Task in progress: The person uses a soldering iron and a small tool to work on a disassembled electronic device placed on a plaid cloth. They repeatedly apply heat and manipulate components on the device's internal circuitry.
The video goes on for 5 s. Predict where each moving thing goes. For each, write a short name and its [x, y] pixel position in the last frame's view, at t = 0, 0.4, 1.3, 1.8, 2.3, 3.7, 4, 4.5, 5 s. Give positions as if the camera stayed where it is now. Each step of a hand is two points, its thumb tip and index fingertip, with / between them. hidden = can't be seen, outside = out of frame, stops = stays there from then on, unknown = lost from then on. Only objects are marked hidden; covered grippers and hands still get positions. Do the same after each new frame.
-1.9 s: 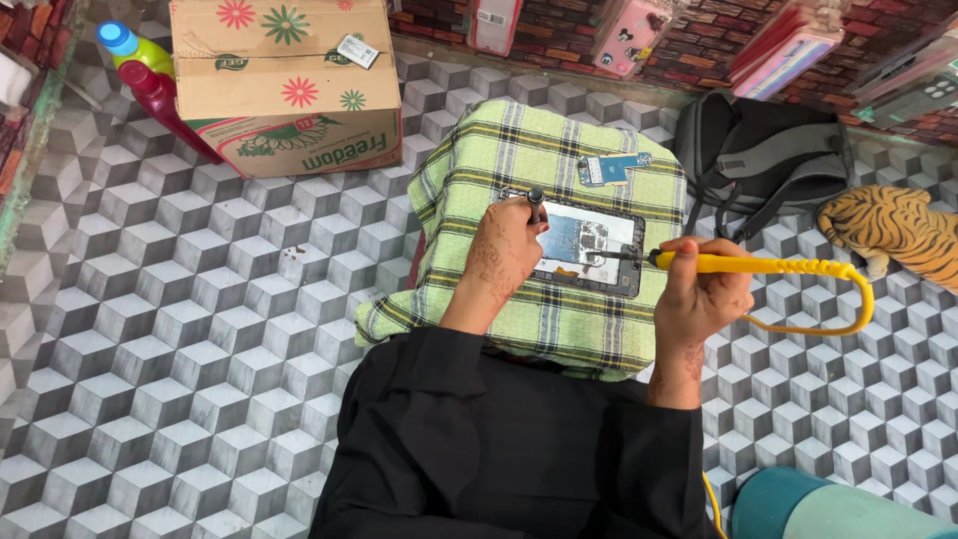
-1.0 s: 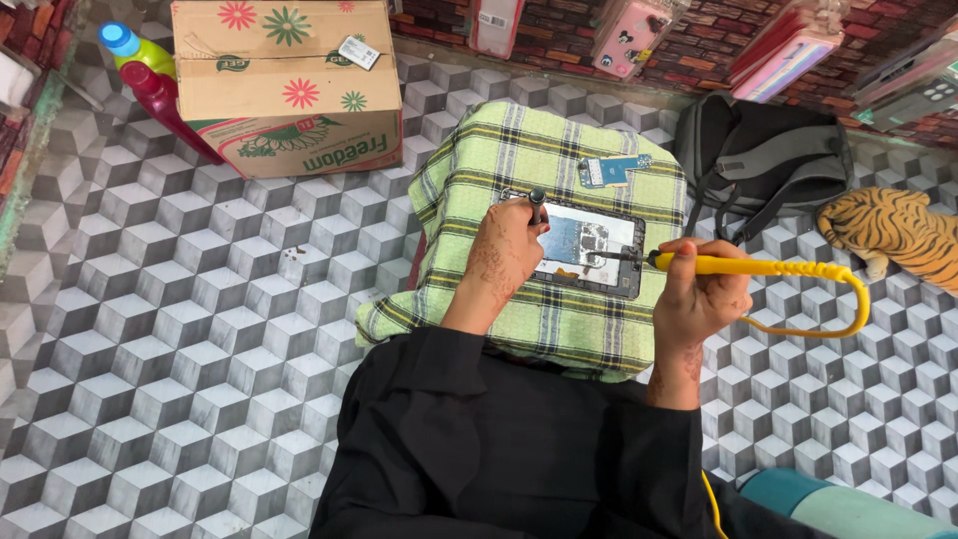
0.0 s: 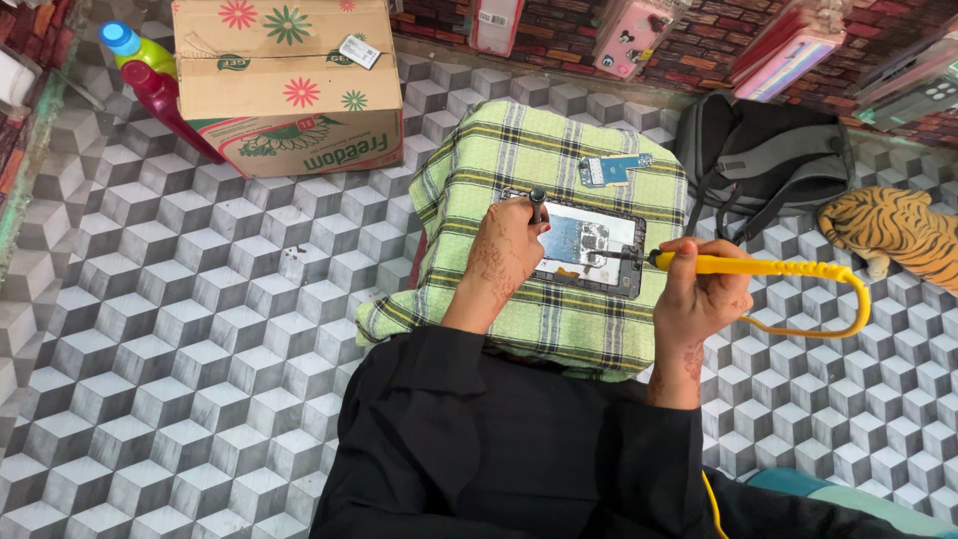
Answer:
small metal screwdriver: [536, 207] [535, 207] [534, 207] [533, 207] [535, 210] [547, 202] [550, 183] [574, 177] [613, 174]
left hand: [538, 228]/[542, 226] [540, 227]/[541, 226] [539, 225]/[540, 225] [537, 224]/[539, 223] [547, 220]/[544, 218] [573, 211]/[573, 202] [569, 191]/[562, 210] [572, 170]/[574, 163] [585, 166]/[596, 159]

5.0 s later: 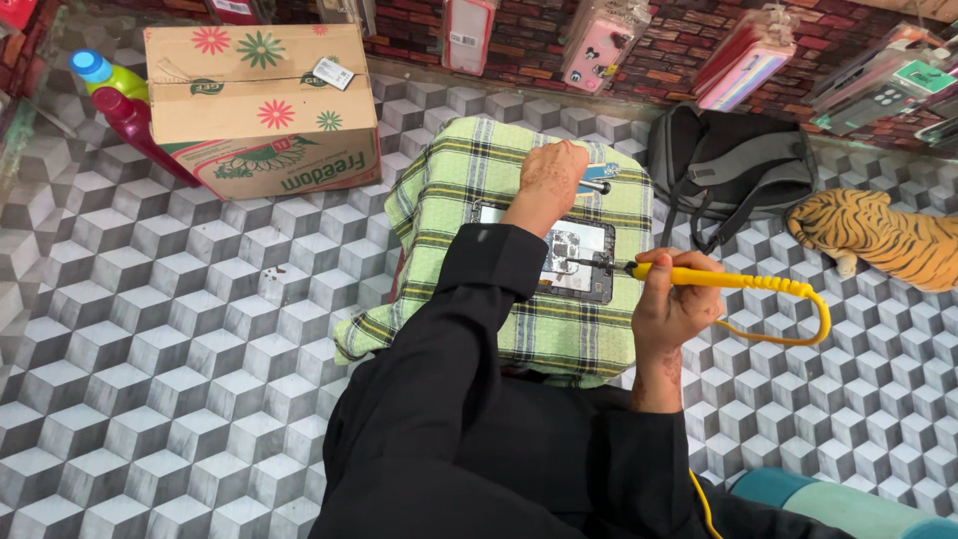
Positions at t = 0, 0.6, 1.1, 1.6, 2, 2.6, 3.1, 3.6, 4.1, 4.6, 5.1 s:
yellow soldering iron: [687, 277] [690, 275] [692, 274] [684, 278] [702, 313] [677, 316] [716, 330] [757, 328] [733, 290] [712, 281] [710, 288]
small metal screwdriver: [585, 184] [495, 200] [487, 230] [485, 238] [491, 243] [479, 248] [463, 248] [509, 212] [504, 184] [496, 186] [510, 210]
small blue L-shaped circuit board: [593, 174] [520, 250] [516, 268] [505, 275] [509, 276] [500, 279] [498, 285] [544, 239] [543, 247] stops
left hand: [558, 177]/[568, 170] [513, 228]/[503, 218] [500, 255]/[495, 240] [493, 266]/[489, 247] [496, 271]/[493, 252] [478, 272]/[482, 247] [467, 278]/[469, 256] [523, 237]/[513, 223] [509, 198]/[511, 188] [504, 198]/[514, 187] [519, 221]/[519, 207]
right hand: [663, 252]/[671, 259] [664, 251]/[673, 257] [666, 251]/[678, 255] [662, 251]/[671, 260] [689, 283]/[694, 291] [654, 285]/[663, 291] [699, 304]/[707, 311] [751, 308]/[750, 313] [725, 269]/[728, 274] [695, 260]/[698, 263] [696, 267]/[698, 270]

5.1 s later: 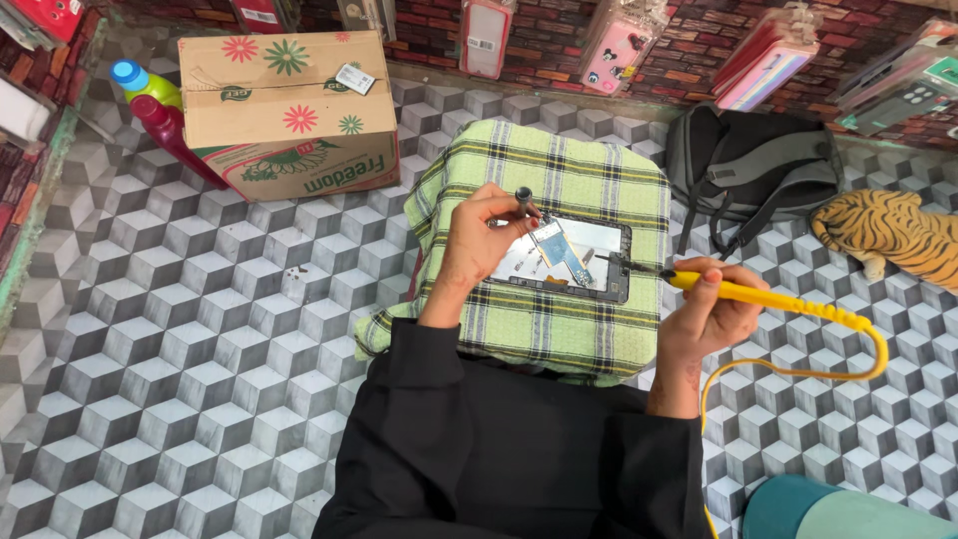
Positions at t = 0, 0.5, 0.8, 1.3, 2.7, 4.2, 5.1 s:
yellow soldering iron: [728, 289] [740, 290] [750, 291] [833, 319] [833, 310] [766, 276] [760, 275]
small metal screwdriver: [527, 211] [531, 193] [531, 181] [568, 234] [536, 204] [554, 220] [546, 228]
small blue L-shaped circuit board: [557, 250] [570, 241] [569, 246] [582, 254] [573, 234] [566, 257] [566, 257]
left hand: [535, 222]/[535, 208] [542, 203]/[544, 193] [545, 193]/[551, 188] [573, 257]/[554, 223] [555, 250]/[550, 195] [560, 236]/[564, 227] [547, 242]/[547, 234]
right hand: [713, 268]/[716, 271] [726, 269]/[726, 273] [738, 271]/[737, 275] [851, 306]/[848, 299] [848, 297]/[844, 293] [757, 255]/[758, 259] [750, 253]/[752, 257]

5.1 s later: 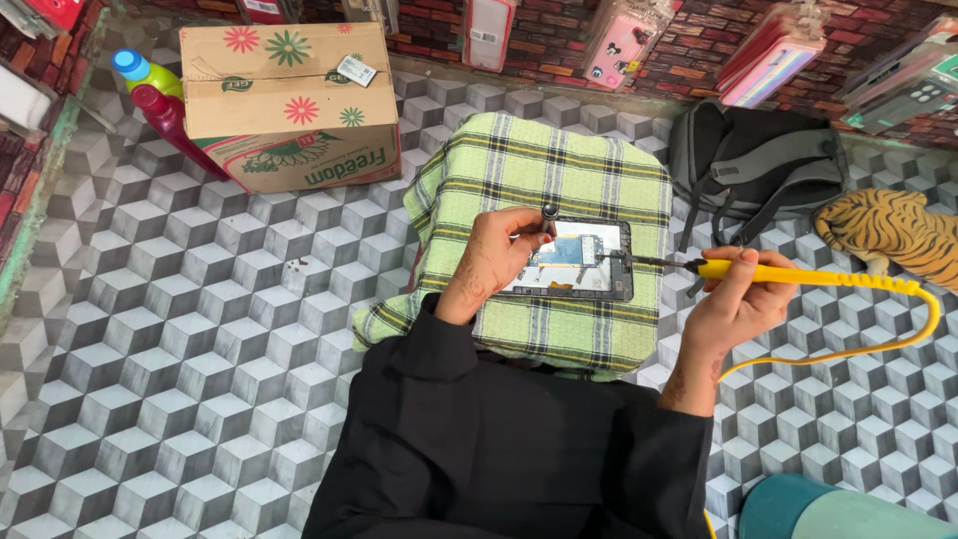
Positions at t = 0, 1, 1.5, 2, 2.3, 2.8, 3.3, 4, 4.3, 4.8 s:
yellow soldering iron: [760, 273] [718, 260] [709, 262] [698, 269] [699, 269] [715, 273] [762, 290] [781, 294] stops
left hand: [547, 237]/[547, 229] [549, 243]/[549, 231] [552, 245]/[557, 230] [550, 244]/[560, 229] [552, 245]/[558, 228] [564, 240]/[557, 231] [540, 263]/[533, 246] [538, 247]/[542, 225] [535, 239]/[539, 233] [539, 266]/[532, 237]
right hand: [751, 251]/[752, 255] [697, 237]/[705, 241] [685, 240]/[692, 245] [676, 243]/[683, 248] [676, 244]/[684, 249] [696, 248]/[703, 250] [761, 265]/[762, 270] [782, 271]/[787, 271] stops

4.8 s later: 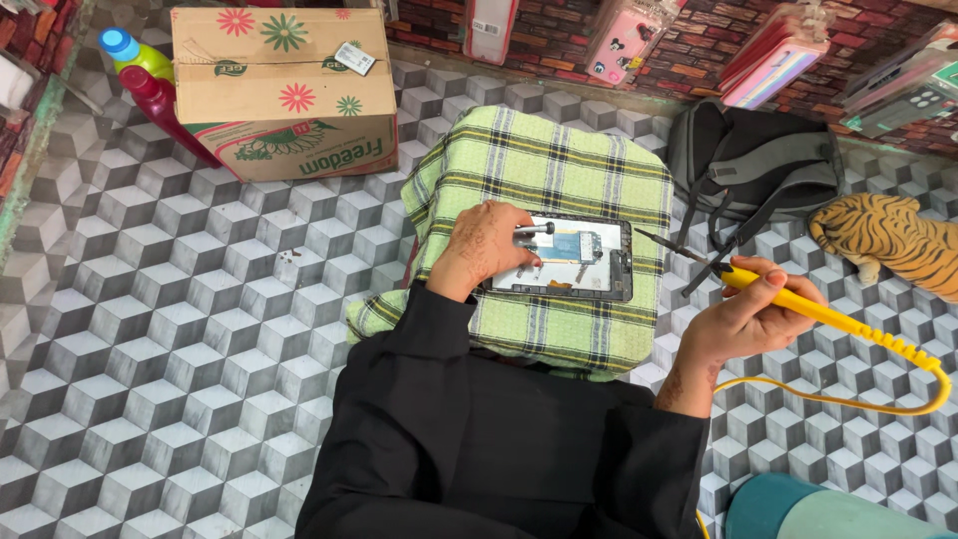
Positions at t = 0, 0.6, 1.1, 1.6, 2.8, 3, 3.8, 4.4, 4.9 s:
yellow soldering iron: [778, 296] [778, 295] [775, 294] [776, 294] [733, 271] [732, 271] [730, 267] [711, 267] [700, 264]
small metal screwdriver: [528, 229] [531, 230] [513, 218] [512, 207] [541, 202] [541, 202] [543, 204] stops
left hand: [536, 263]/[530, 234] [539, 276]/[534, 225] [516, 286]/[511, 204] [500, 282]/[508, 193] [546, 218]/[547, 214] stops
right hand: [781, 275]/[786, 275] [781, 273]/[785, 274] [775, 271]/[781, 274] [776, 271]/[780, 274] [721, 247]/[724, 253] [719, 247]/[722, 253] [715, 244]/[719, 252] [694, 242]/[699, 248] [679, 239]/[686, 244]

